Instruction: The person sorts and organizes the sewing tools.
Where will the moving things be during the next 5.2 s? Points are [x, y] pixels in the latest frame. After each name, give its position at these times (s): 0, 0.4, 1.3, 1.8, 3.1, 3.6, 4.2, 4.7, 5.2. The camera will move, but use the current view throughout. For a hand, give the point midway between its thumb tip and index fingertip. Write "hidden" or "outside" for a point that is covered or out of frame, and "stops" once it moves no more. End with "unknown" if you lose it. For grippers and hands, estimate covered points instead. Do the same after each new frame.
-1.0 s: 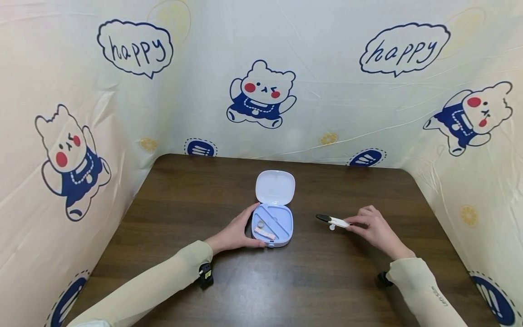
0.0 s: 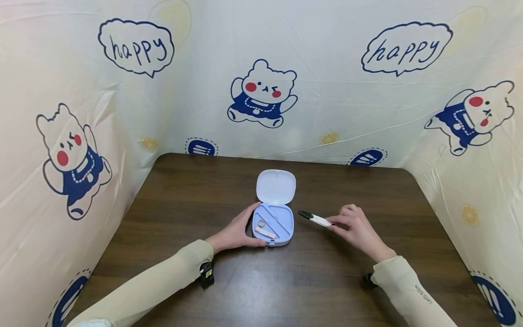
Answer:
black and white thread snips: [315, 219] [310, 218] [293, 218] [281, 222] [274, 221] stops
right hand: [321, 226] [314, 226] [297, 226] [285, 230] [274, 230] [274, 229] [274, 232] [285, 229] [310, 226]

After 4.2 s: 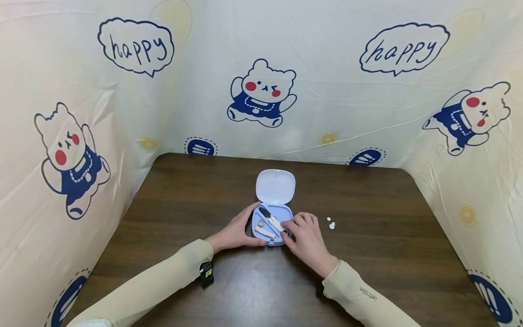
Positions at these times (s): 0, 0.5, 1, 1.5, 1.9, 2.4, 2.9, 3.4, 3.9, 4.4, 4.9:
small white needle threader: [332, 225] [332, 225] [332, 225] [333, 224] [333, 223] [332, 221] [330, 222] [328, 220] [321, 219] [314, 216] [303, 214]
right hand: [274, 231] [284, 228] [310, 225] [325, 229] [325, 230] [326, 228] [326, 226] [323, 224] [317, 219] [308, 215] [296, 213]

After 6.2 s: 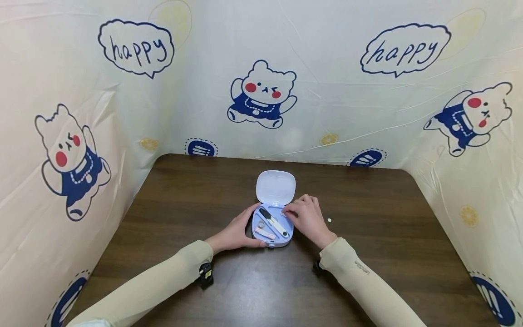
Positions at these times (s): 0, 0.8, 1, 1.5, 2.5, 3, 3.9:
right hand: [276, 214] [275, 213] [275, 214] [285, 214] [318, 215] [325, 218] [324, 219]

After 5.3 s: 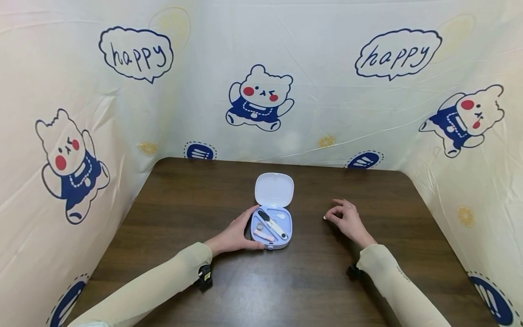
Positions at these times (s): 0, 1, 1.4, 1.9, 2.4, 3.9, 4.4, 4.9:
small white button: [324, 218] [308, 216] [298, 218] [291, 218] [284, 220] stops
right hand: [320, 217] [303, 216] [293, 217] [284, 216] [279, 221] [292, 190] [283, 179] [281, 179]

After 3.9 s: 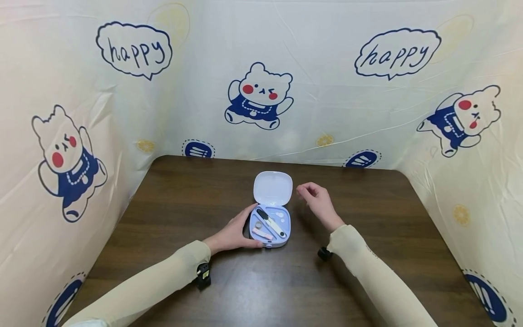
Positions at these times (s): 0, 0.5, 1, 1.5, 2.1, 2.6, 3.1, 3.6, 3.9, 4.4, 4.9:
right hand: [290, 189] [282, 178] [280, 177] [280, 182] [280, 192] [280, 201] [279, 211] [279, 218] [278, 221] [276, 225] [276, 230]

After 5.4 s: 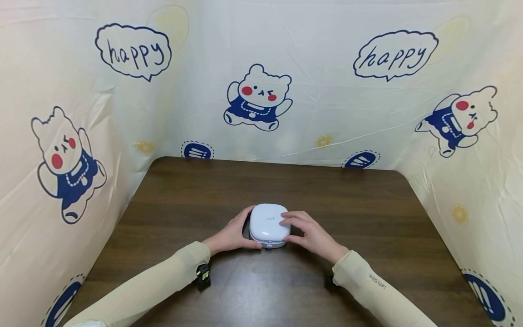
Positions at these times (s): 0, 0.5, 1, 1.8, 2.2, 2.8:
right hand: [274, 234] [274, 236] [267, 230] stops

